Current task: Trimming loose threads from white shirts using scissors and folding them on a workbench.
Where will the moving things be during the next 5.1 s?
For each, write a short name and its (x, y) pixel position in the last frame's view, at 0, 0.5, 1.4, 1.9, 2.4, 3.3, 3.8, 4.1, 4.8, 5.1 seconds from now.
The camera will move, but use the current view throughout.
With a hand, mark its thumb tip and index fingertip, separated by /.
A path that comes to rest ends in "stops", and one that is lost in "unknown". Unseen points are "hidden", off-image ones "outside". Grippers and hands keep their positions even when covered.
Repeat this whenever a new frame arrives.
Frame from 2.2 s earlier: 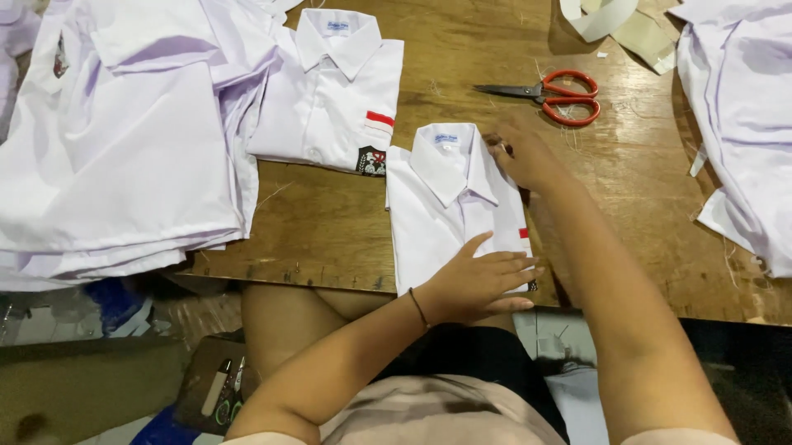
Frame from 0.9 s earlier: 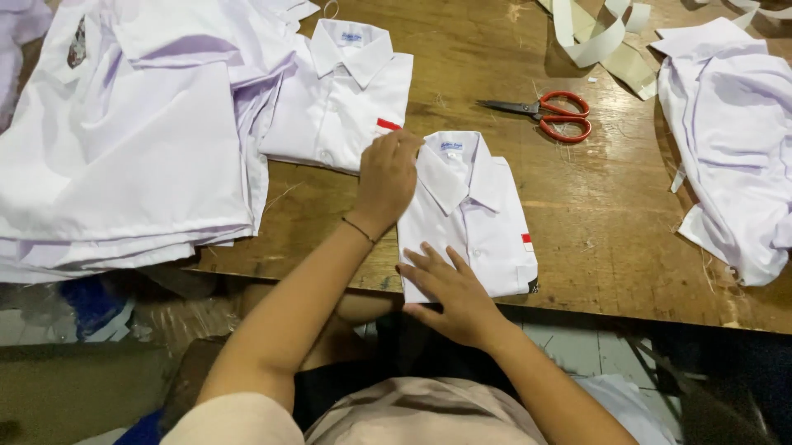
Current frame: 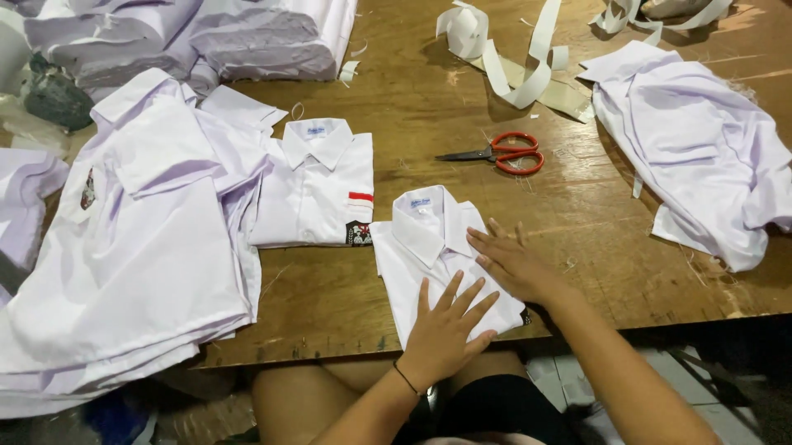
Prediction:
folded white shirt: (443, 266) (443, 266) (443, 266) (443, 266) (443, 266) (443, 266) (443, 266) (443, 266) (453, 281) (453, 278)
left hand: (494, 332)/(497, 294) (494, 333)/(498, 296) (492, 335)/(495, 298) (490, 336)/(488, 298) (441, 307)/(406, 264) (420, 288)/(381, 256) (431, 289)/(398, 253) (447, 294)/(420, 250) (444, 258)/(432, 230) (439, 259)/(430, 227)
right hand: (481, 258)/(465, 238) (478, 225)/(469, 194) (475, 231)/(472, 199) (476, 249)/(491, 213) (459, 300)/(460, 257) (471, 299)/(476, 259) (461, 322)/(459, 277) (470, 293)/(474, 257) (403, 208)/(397, 197) (395, 210)/(387, 208)

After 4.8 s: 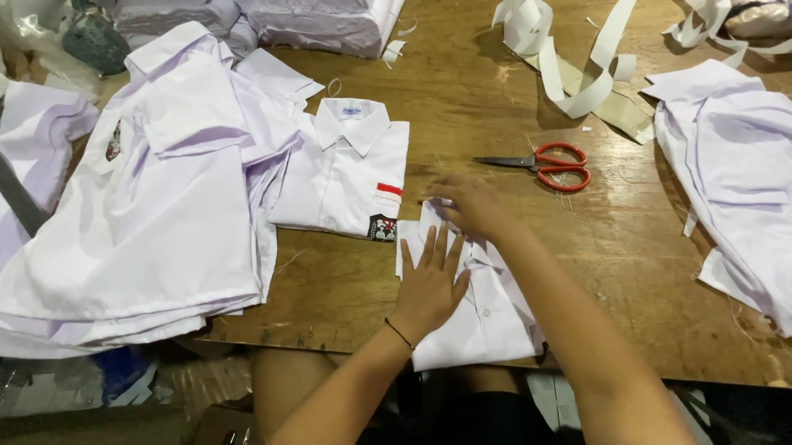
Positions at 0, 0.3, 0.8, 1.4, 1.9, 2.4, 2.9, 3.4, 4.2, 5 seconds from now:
left hand: (470, 269)/(461, 235) (464, 268)/(459, 232) (461, 269)/(454, 232) (461, 272)/(454, 235) (460, 272)/(452, 235) (461, 274)/(452, 238) (459, 275)/(453, 239) (462, 273)/(455, 236) (481, 208)/(475, 208) (503, 200)/(493, 200)
right hand: (433, 206)/(428, 194) (423, 206)/(414, 203) (424, 205)/(419, 199) (418, 210)/(422, 208) (424, 206)/(422, 198) (428, 205)/(427, 204) (426, 205)/(424, 206) (424, 192)/(433, 197) (483, 219)/(497, 206) (483, 224)/(497, 209)

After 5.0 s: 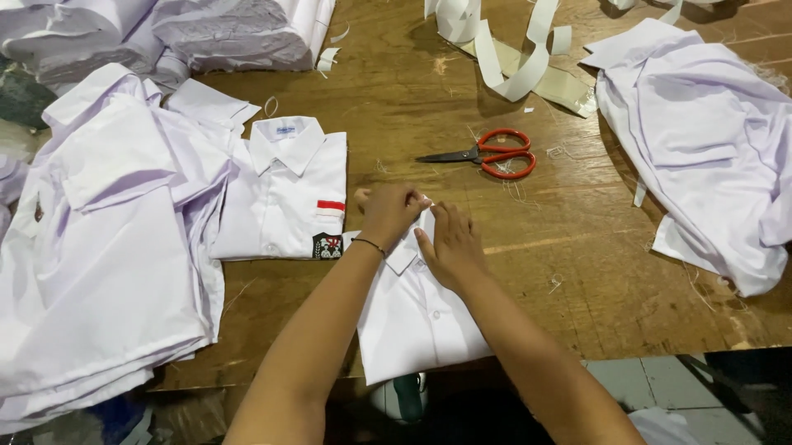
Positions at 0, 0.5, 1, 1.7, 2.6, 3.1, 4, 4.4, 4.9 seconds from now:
folded white shirt: (418, 297) (410, 294) (404, 301) (406, 302) (295, 221) (279, 191) (293, 170) (323, 170) (327, 169)
folded white shirt with badge: (282, 194) (282, 194) (282, 194) (282, 194) (282, 194) (270, 182) (244, 157) (272, 161) (275, 161)
left hand: (430, 204)/(423, 204) (407, 257)/(389, 225) (367, 278)/(349, 245) (331, 322)/(309, 289) (237, 227)/(223, 193) (221, 194)/(211, 169) (249, 171)/(232, 163) (273, 180)/(256, 168) (270, 185)/(271, 196)
right hand: (416, 231)/(432, 211) (409, 241)/(420, 208) (418, 263)/(431, 239) (459, 265)/(470, 255) (336, 224)/(345, 194) (321, 183)/(332, 174) (325, 167)/(344, 159) (361, 165)/(386, 137) (372, 178)/(380, 171)

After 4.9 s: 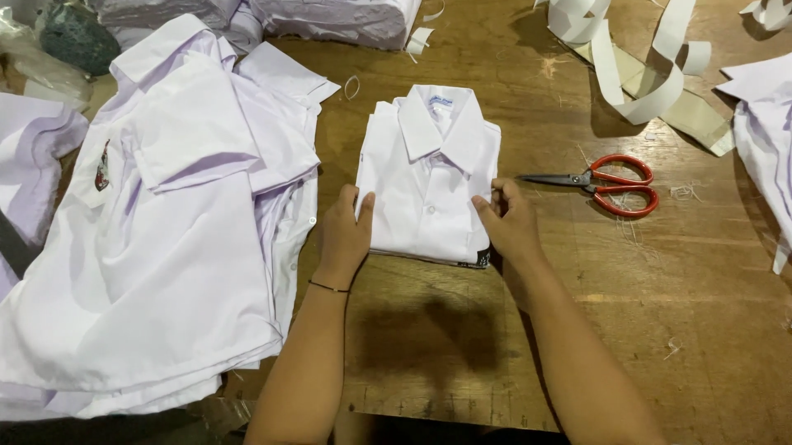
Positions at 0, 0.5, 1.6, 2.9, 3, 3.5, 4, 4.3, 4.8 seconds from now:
folded white shirt: (431, 182) (428, 178) (408, 186) stops
left hand: (370, 194)/(364, 204) (366, 196)/(359, 200) (434, 250)/(424, 218) (405, 224)/(386, 188) (403, 228)/(383, 189) (408, 229)/(381, 184) (423, 244)/(390, 193) stops
right hand: (478, 199)/(487, 190) (484, 190)/(487, 179) (380, 168)/(386, 138) (398, 199)/(424, 156) (397, 203)/(426, 159) (404, 170)/(436, 125) (374, 172)/(387, 134) (375, 170)/(386, 133) (376, 139)/(384, 117)

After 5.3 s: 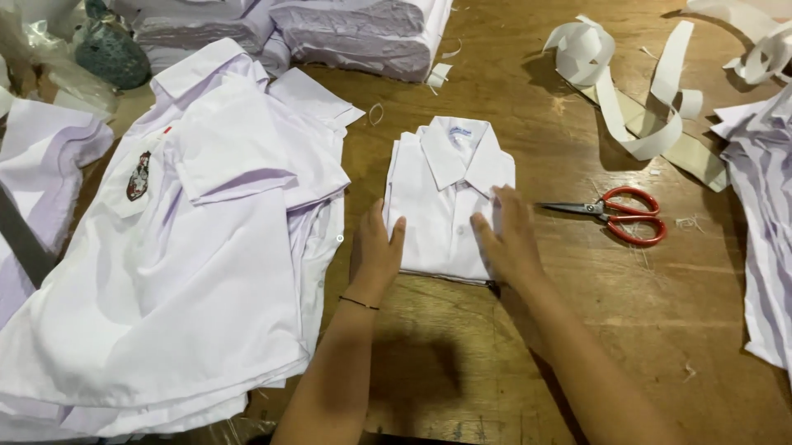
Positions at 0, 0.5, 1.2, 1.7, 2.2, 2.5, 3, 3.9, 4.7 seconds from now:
unfolded white short-sleeved shirt: (186, 241) (186, 241) (186, 241) (179, 245) (195, 252) (207, 254) (367, 361) (561, 401) (588, 427)
left hand: (402, 220)/(381, 200) (393, 215)/(384, 216) (387, 223)/(380, 221) (172, 262)/(147, 245) (126, 246)/(127, 248) (110, 270)/(115, 260) outside (591, 397)/(608, 384) outside/(715, 429)
right hand: (478, 214)/(493, 188) (469, 284)/(489, 228) (484, 306)/(497, 249) (316, 300)/(319, 281) (262, 226)/(266, 220) (287, 245)/(291, 227) (417, 268)/(400, 272) (705, 410)/(682, 386) outside/(731, 432)

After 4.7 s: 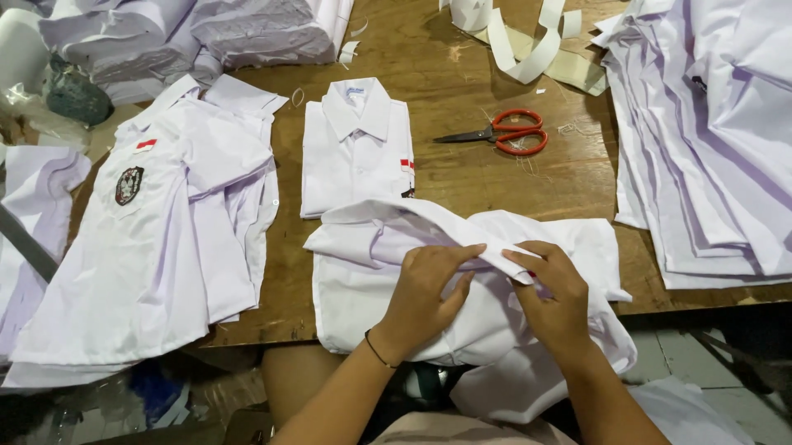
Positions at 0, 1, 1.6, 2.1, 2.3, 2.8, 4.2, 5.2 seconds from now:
unfolded white short-sleeved shirt: (470, 303) (466, 306) (472, 321) (476, 304) (467, 278) (497, 228) (456, 288) (441, 285)
left hand: (472, 276)/(483, 250) (382, 277)/(382, 253) (416, 338)/(423, 328) (416, 302)/(430, 287) (425, 227)/(381, 231) (400, 213)/(351, 212) (383, 291)/(375, 265) (316, 259)/(331, 265)
right hand: (511, 268)/(506, 254) (544, 277)/(546, 278) (552, 276)/(550, 280) (553, 194)/(552, 200) (560, 134)/(563, 138) outside (422, 274)/(420, 260) (438, 221)/(433, 188)

